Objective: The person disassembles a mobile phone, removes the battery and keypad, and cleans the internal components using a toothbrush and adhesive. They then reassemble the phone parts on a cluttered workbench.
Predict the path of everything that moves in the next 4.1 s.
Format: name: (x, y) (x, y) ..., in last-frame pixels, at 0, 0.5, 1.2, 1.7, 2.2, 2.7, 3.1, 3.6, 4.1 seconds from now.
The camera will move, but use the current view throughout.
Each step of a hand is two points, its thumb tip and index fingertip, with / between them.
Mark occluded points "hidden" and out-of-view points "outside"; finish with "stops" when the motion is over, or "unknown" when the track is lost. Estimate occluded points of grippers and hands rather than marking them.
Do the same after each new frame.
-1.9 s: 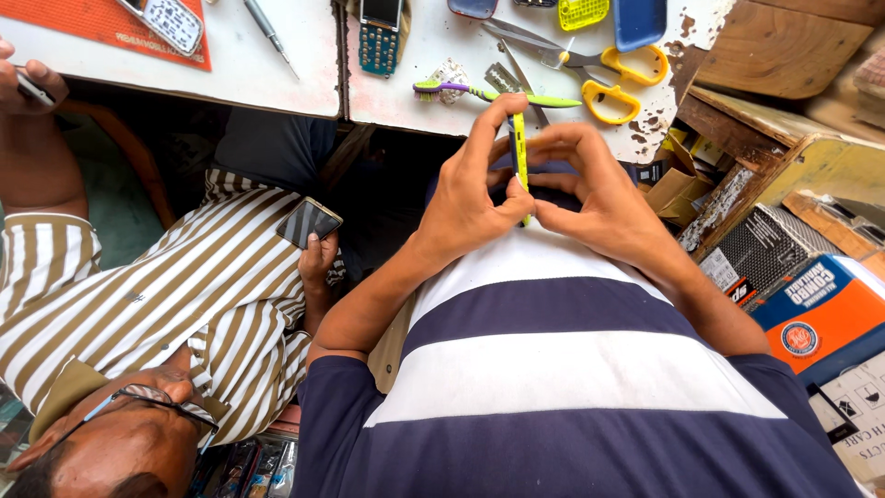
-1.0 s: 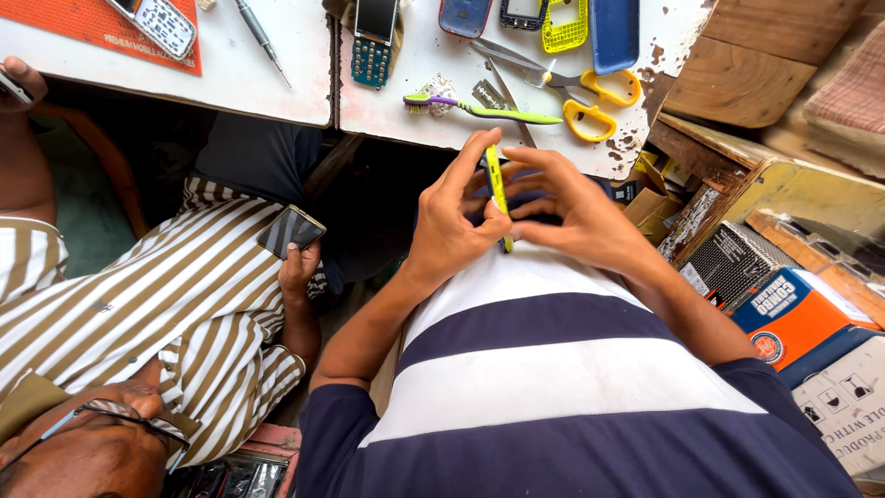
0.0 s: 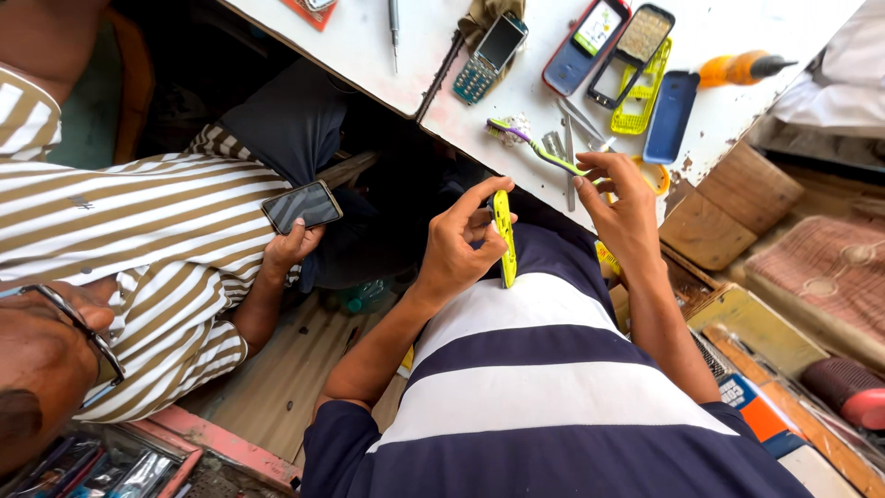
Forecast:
lime-yellow phone inner frame: (505, 238) (471, 245) (477, 348) (368, 422) (343, 426) (413, 379) (511, 298) (525, 215) (569, 103)
metal tweezers: (568, 163) (568, 163) (568, 163) (568, 163) (568, 163) (598, 118) (630, 122) (602, 201) (662, 187)
green and purple toothbrush: (539, 149) (539, 149) (539, 149) (539, 149) (539, 149) (567, 110) (610, 102) stops
left hand: (496, 229)/(506, 184) (460, 240)/(459, 187) (464, 346)/(449, 306) (354, 425)/(337, 393) (325, 424)/(317, 394) (398, 374)/(389, 342) (497, 293)/(493, 254) (508, 204)/(498, 159) (559, 88)/(554, 39)
right hand: (576, 183)/(581, 158) (553, 191)/(550, 165) (546, 280)/(533, 259) (556, 131)/(543, 110) (547, 264)/(552, 245) (601, 193)/(608, 169) (686, 229)/(670, 190) (634, 268)/(623, 264) (626, 170)/(644, 166)

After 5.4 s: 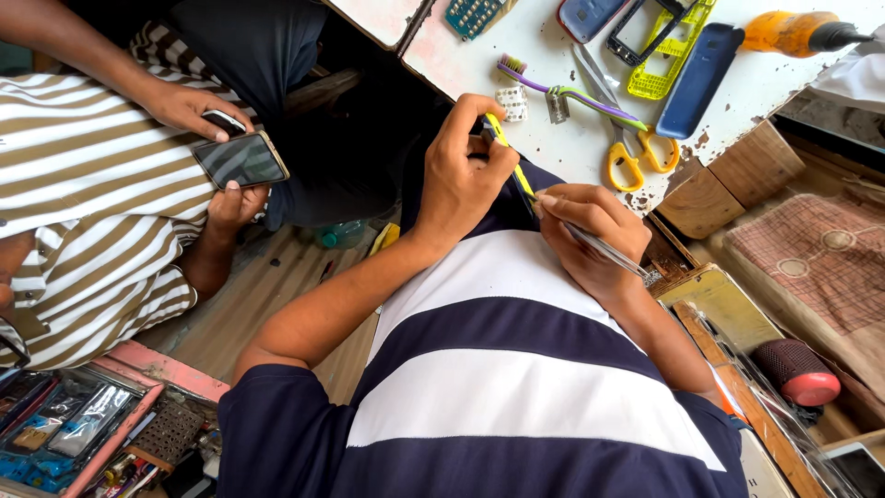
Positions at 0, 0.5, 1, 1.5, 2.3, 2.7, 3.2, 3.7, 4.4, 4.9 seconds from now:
lime-yellow phone inner frame: (512, 158) (510, 164) (508, 163) (510, 162) (518, 162) (520, 170) (531, 169) (541, 149) (587, 112) (602, 97)
navy phone faceplate: (502, 160) (481, 140) (484, 142) (488, 144) (498, 146) (507, 168) (519, 173) (530, 151) (563, 117) (596, 106)
rubber phone keypad: hidden hidden hidden hidden hidden hidden hidden hidden (574, 154) (594, 143)
metal tweezers: (595, 242) (583, 234) (576, 241) (578, 224) (577, 224) (580, 227) (637, 231) (646, 86) (618, 76) (618, 76)
left hand: (503, 141)/(497, 112) (502, 146)/(494, 119) (504, 150)/(499, 116) (510, 152)/(505, 117) (512, 154)/(511, 116) (518, 156)/(517, 118) (528, 148)/(528, 107) (535, 126)/(545, 68) (562, 95)/(583, 26) (629, 81)/(635, 20)
right hand: (541, 206)/(549, 196) (531, 199)/(540, 193) (533, 202)/(529, 191) (531, 193)/(532, 183) (535, 189)/(536, 179) (540, 194)/(534, 183) (570, 191)/(581, 177) (639, 136)/(657, 107) (590, 170)/(593, 128) (618, 143)/(600, 118)

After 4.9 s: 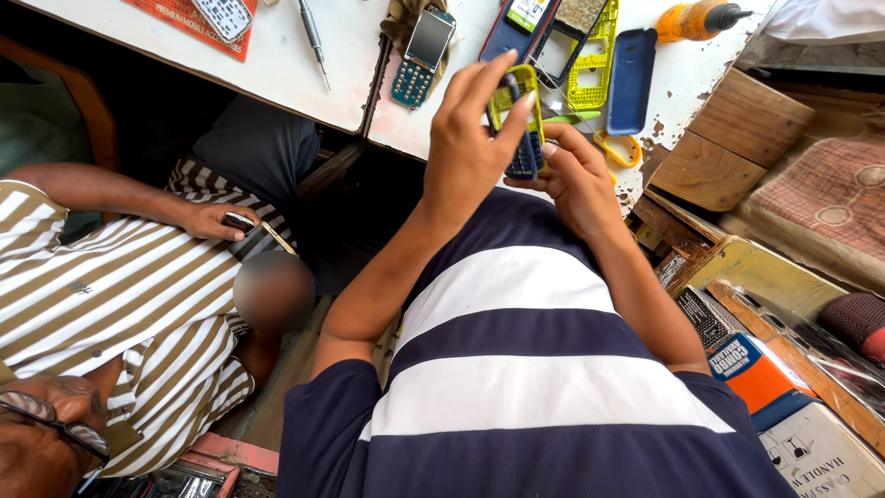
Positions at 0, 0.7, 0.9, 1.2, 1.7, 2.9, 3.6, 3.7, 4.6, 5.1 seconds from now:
lime-yellow phone inner frame: (517, 118) (550, 105) (522, 100) (509, 98) (523, 94) (567, 105) (556, 110) (554, 111) (528, 86) (551, 70)
navy phone faceplate: (509, 127) (444, 133) (461, 138) (472, 138) (475, 143) (469, 127) (496, 133) (503, 138) (498, 88) (496, 91)
rubber phone keypad: (526, 155) (549, 138) (523, 134) (512, 131) (499, 133) (495, 107) (514, 115) (516, 115) (502, 80) (508, 70)
left hand: (526, 101)/(512, 57) (419, 93)/(444, 67) (444, 93)/(468, 75) (514, 135)/(488, 76) (496, 132)/(493, 74) (491, 100)/(485, 61) (518, 90)/(523, 68) (534, 105)/(531, 76) (531, 86)/(523, 44) (539, 71)/(525, 31)
right hand: (549, 148)/(530, 132) (577, 134)/(559, 116) (548, 132)/(537, 114) (527, 135)/(525, 115) (549, 126)/(535, 109) (595, 133)/(579, 121) (587, 138)/(571, 124) (585, 138)/(566, 124) (608, 104)/(593, 73) (614, 128)/(614, 102)

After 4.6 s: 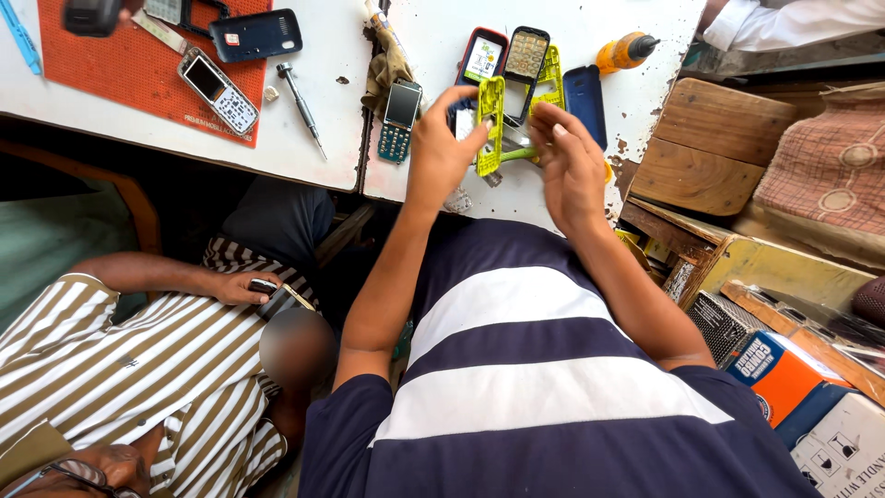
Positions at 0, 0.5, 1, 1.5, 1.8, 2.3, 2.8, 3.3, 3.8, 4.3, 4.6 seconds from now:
lime-yellow phone inner frame: (489, 126) (508, 110) (509, 100) (504, 91) stops
navy phone faceplate: (462, 131) (461, 135) (468, 161) (470, 206) (465, 218) (463, 231) (434, 226) (476, 200) (524, 170) (566, 171) (565, 164)
rubber phone keypad: (466, 125) (471, 115) (497, 138) (478, 128) stops
left hand: (490, 126)/(477, 93) (496, 112)/(478, 82) (488, 118)/(485, 106) (477, 173)/(488, 149) (478, 185)/(488, 159) (494, 207)/(490, 174) (458, 202)/(455, 174) (499, 185)/(498, 155) (545, 156)/(546, 124) (586, 160)/(588, 131) (585, 154)/(587, 125)
right hand: (561, 130)/(544, 106) (572, 149)/(567, 128) (559, 154)/(571, 144) (549, 169)/(552, 161) (532, 180)/(534, 169) (506, 206)/(511, 193) (480, 207)/(480, 193) (606, 252)/(604, 245) (629, 337)/(622, 349) (637, 348)/(626, 353) (642, 342)/(635, 350)

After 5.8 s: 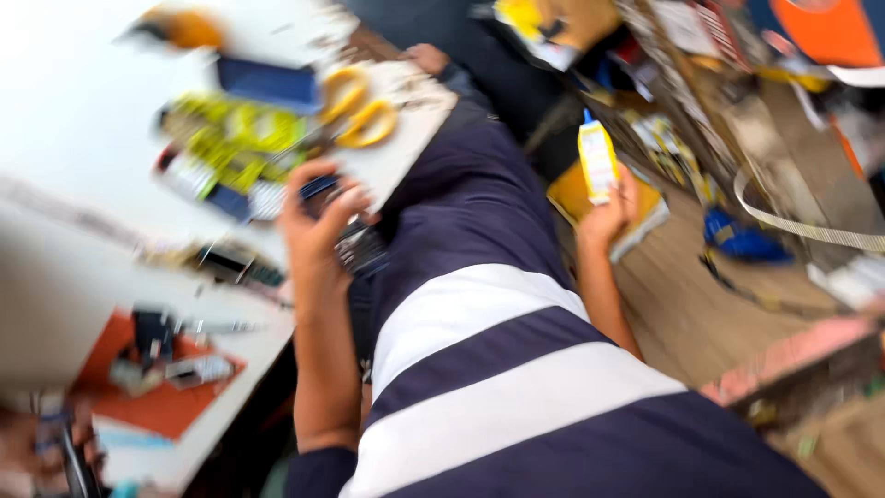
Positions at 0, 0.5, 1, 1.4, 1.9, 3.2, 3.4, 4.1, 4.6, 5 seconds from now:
navy phone faceplate: (342, 225) (320, 345) (301, 334) (289, 340) (268, 367) (275, 367) stops
yellow glue tube: (597, 160) (400, 261) (368, 305) (336, 287) (328, 286) (379, 365) (365, 354) (373, 460) (350, 346) (353, 220)
small blue glue cap: (588, 116) (542, 160) (487, 214) (434, 265) hidden (387, 306) (379, 303) (396, 345) (340, 312) (301, 289)
left hand: (357, 196)/(333, 166) (317, 330)/(290, 306) (303, 337)/(279, 338) (285, 337)/(261, 342) (261, 358)/(232, 376) (326, 360)/(366, 376) (326, 377)/(363, 371) (356, 377)/(374, 400) (296, 383)/(316, 375) (245, 306)/(244, 310)
right hand: (614, 172)/(628, 151) (390, 221)/(370, 183) (370, 312)/(359, 291) (357, 307)/(329, 270) (355, 303)/(344, 296) (367, 366)/(352, 367) (357, 359)/(346, 357) (361, 455)/(342, 449) (337, 357)/(312, 324) (332, 252)/(323, 198)

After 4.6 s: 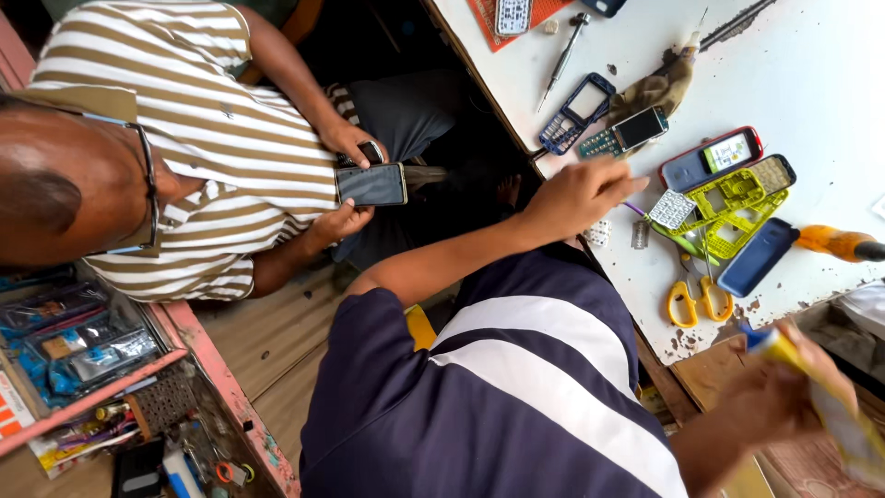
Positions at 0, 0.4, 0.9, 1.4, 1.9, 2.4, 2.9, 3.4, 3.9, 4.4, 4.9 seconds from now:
navy phone faceplate: (577, 113) (577, 113) (577, 113) (584, 87) (588, 104) (673, 258) (678, 271) (678, 272) (676, 268) (670, 264) (539, 113)
yellow glue tube: (823, 391) (850, 377) (856, 373) (851, 376) (844, 363) (816, 341) (804, 341) (793, 347) (793, 343) outside (860, 312)
small blue glue cap: (643, 229) (665, 182) (691, 128) stops
left hand: (637, 187)/(614, 196) (702, 133)/(697, 128) (650, 159)/(650, 151) (603, 77)/(584, 53) (613, 87)/(602, 60) (710, 252)/(734, 215) (714, 267)/(739, 231) (714, 268)/(740, 232) (711, 264)/(736, 229) (706, 256)/(730, 219) (563, 88)/(560, 54)
right hand: (778, 346)/(802, 322) (818, 338)/(846, 334) (820, 343)/(861, 320) (818, 352)/(824, 325) (802, 328)/(807, 300) (788, 286)/(804, 268) (765, 282)/(801, 268) (764, 274)/(798, 265) (762, 272)/(797, 262) (854, 289)/(848, 267) (784, 300)/(807, 304)

